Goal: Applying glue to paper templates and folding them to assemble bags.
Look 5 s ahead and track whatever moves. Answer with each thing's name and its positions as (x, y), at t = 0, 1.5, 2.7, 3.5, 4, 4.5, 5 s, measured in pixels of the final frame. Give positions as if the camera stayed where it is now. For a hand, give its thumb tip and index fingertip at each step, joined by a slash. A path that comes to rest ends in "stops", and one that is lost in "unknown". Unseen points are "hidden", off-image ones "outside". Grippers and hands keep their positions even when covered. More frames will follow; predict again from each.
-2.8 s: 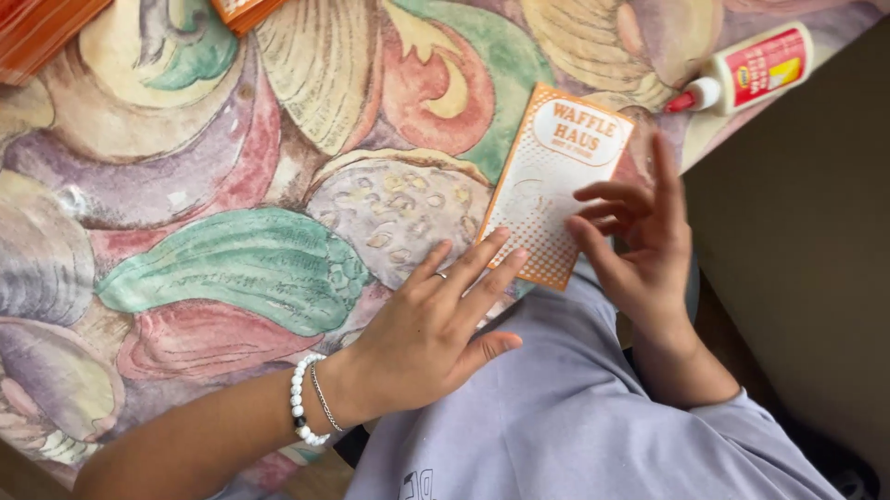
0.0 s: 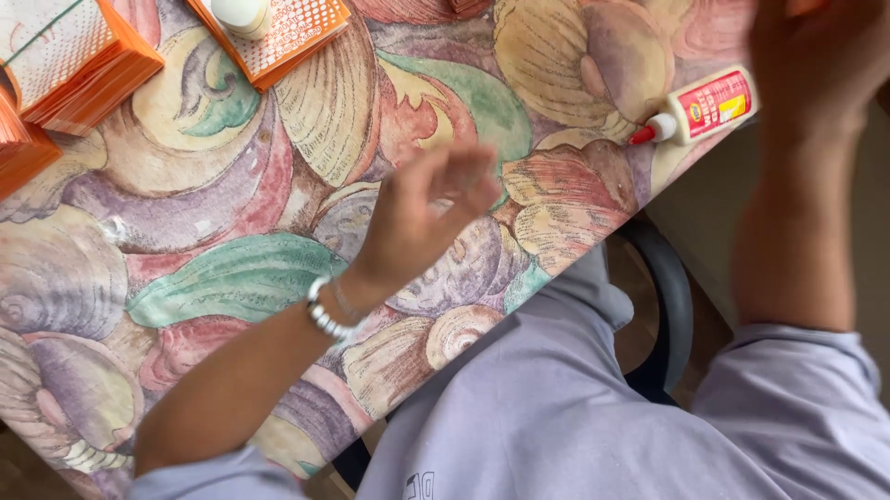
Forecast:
stack of folded Waffle Haus bags: hidden (557, 36) (568, 44) (588, 43) (601, 48) (576, 49) (583, 67)
left hand: (497, 193)/(496, 153) (521, 66)/(511, 51) (514, 58)/(505, 41) (511, 55)/(488, 53) (500, 47)/(480, 61) (504, 48)/(500, 9) (530, 72)/(508, 30)
right hand: outside/(802, 39) (534, 87)/(546, 38) (664, 27)/(636, 1) (606, 49)/(625, 47) (686, 35)/(698, 29) unknown

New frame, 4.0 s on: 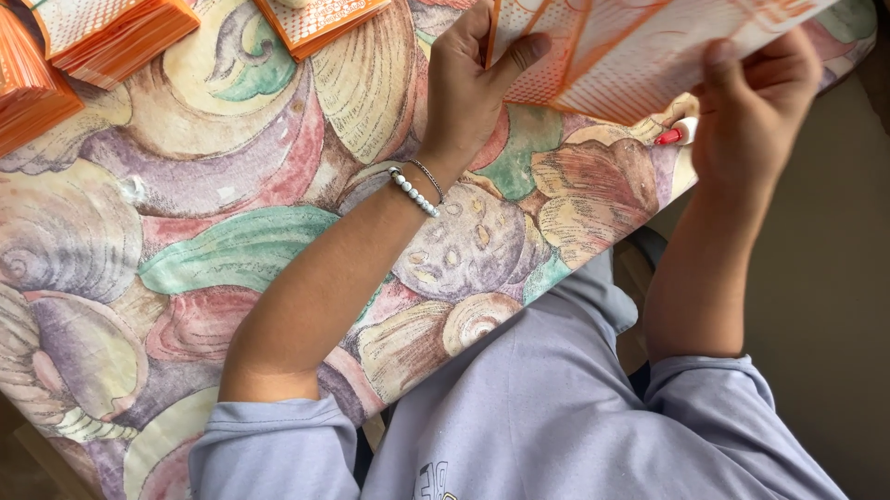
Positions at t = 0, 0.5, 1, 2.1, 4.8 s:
stack of folded Waffle Haus bags: (640, 49) (618, 46) (622, 65) (583, 71) hidden
left hand: (546, 38)/(522, 52) (548, 39)/(547, 2) (570, 66)/(553, 22) (545, 57)/outside unknown

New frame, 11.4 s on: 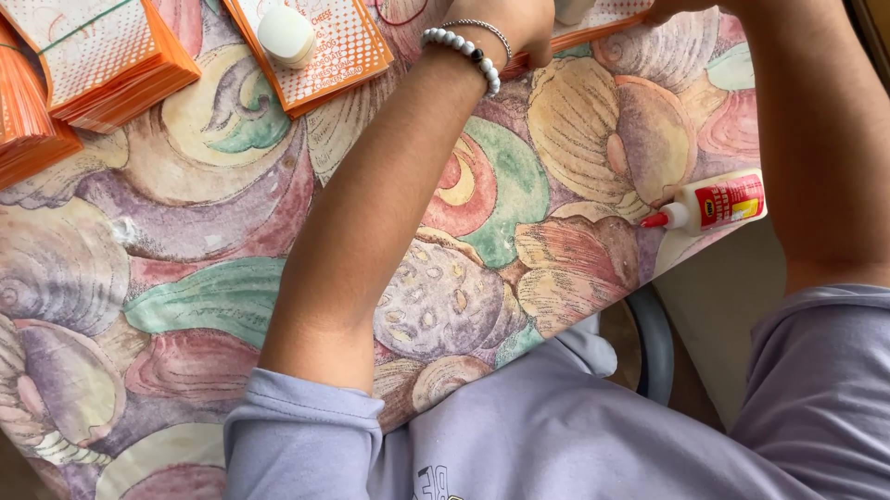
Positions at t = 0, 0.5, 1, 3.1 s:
bunch of orange and white bag templates: (306, 39) (306, 39) (306, 39) (318, 85)

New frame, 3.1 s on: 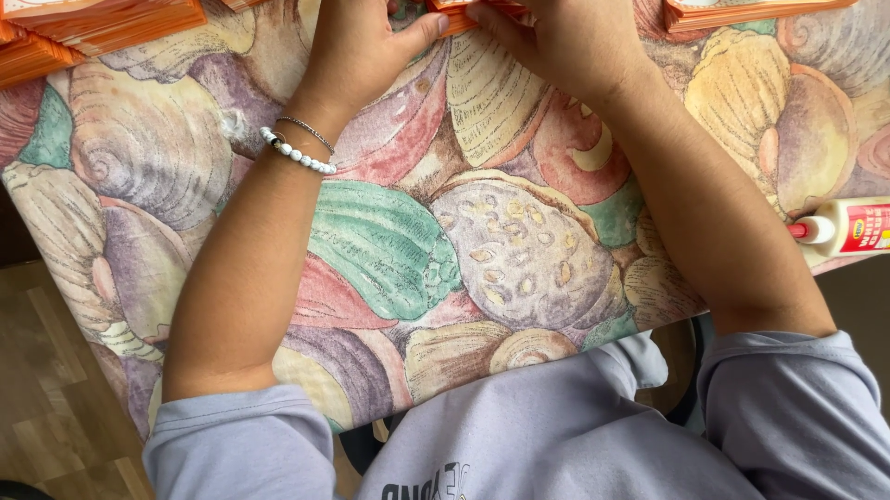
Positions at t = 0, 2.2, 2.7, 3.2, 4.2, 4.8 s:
bunch of orange and white bag templates: (466, 10) (604, 11) (726, 139) (708, 135) (671, 128) (603, 99)
left hand: (442, 18)/outside (488, 53)/(526, 30) (634, 178)/(625, 111) (620, 155)/(604, 144) (628, 173)/(633, 150) (577, 189)/(585, 155)

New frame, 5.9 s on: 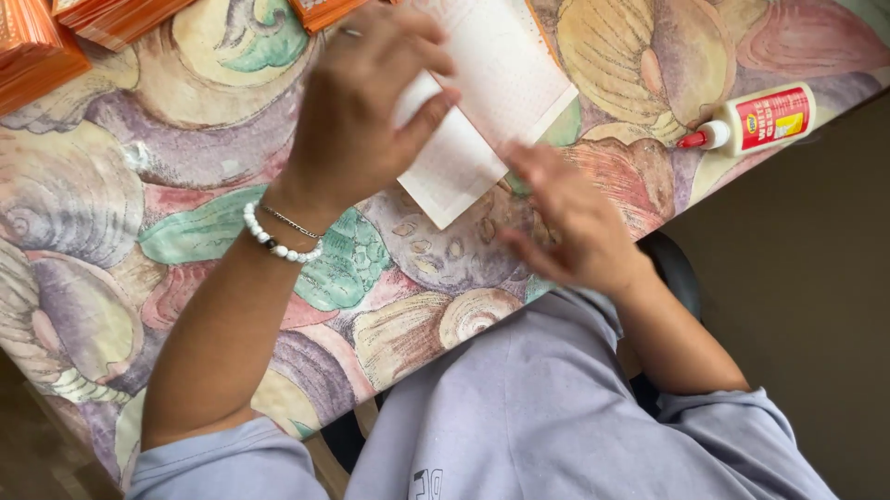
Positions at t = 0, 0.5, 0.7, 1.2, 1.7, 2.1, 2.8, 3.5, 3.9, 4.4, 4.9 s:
white glue bottle with red tip: (759, 119) (759, 119) (754, 117) (835, 100) outside (595, 220) (575, 242) (618, 219) (596, 237) (646, 217) (698, 190)
single unfolded paper bag template: (476, 111) (497, 122) (506, 121) (520, 120) (529, 128) (526, 124) (529, 129) (526, 129) (529, 130) stops
left hand: (461, 84)/(445, 73) (484, 194)/(523, 144) (494, 194)/(535, 145) (513, 194)/(545, 147) (494, 219)/(556, 171) (496, 215)/(552, 175) (500, 231)/(552, 173) stops
right hand: (502, 234)/(523, 167) (666, 177)/(651, 111) (758, 168)/(727, 99) (828, 129)/(865, 96) outside (553, 221)/(604, 185) (538, 234)/(562, 215) (591, 211)/(655, 221) (574, 226)/(632, 230) (629, 205)/(705, 217) (680, 177)/(744, 193)

